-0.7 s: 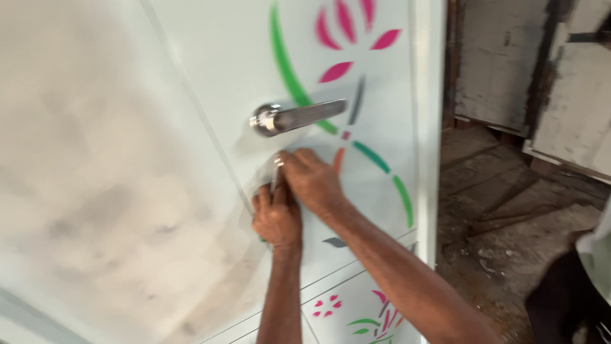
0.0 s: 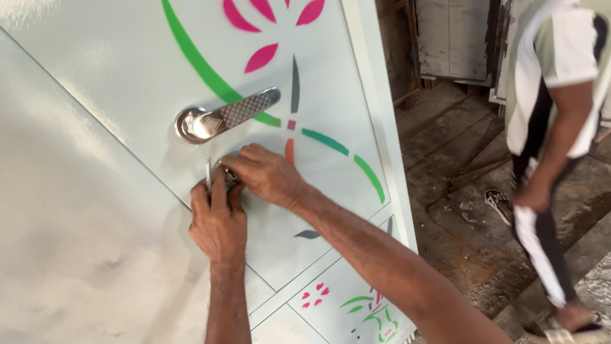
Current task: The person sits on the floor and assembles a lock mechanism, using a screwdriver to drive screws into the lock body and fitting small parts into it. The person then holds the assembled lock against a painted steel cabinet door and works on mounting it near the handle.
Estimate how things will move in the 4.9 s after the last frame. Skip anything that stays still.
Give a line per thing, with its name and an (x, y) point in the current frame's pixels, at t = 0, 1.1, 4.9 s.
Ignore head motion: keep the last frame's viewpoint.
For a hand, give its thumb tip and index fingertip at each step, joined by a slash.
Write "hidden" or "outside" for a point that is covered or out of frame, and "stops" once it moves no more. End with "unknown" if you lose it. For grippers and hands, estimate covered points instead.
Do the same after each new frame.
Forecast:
green-handled screwdriver: (209, 180) (223, 183) hidden
left hand: (236, 185)/(220, 170) (243, 184)/(223, 165) (489, 100)/(481, 100)
right hand: (237, 173)/(226, 160) (236, 166)/(236, 159) (515, 83)/(509, 83)

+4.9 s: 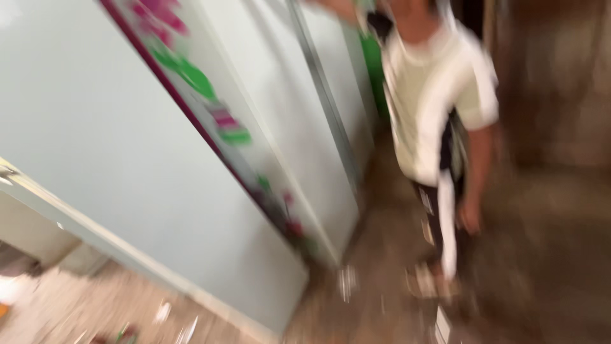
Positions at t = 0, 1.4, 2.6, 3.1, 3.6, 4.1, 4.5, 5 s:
green-handled screwdriver: hidden hidden hidden hidden hidden (81, 278) (71, 276) (71, 232)
oval chrome keyhole plate: hidden hidden hidden hidden hidden (103, 275) (84, 274) (71, 238)
left hand: (421, 297)/(419, 286) outside unknown
right hand: (450, 324)/(452, 314) outside unknown

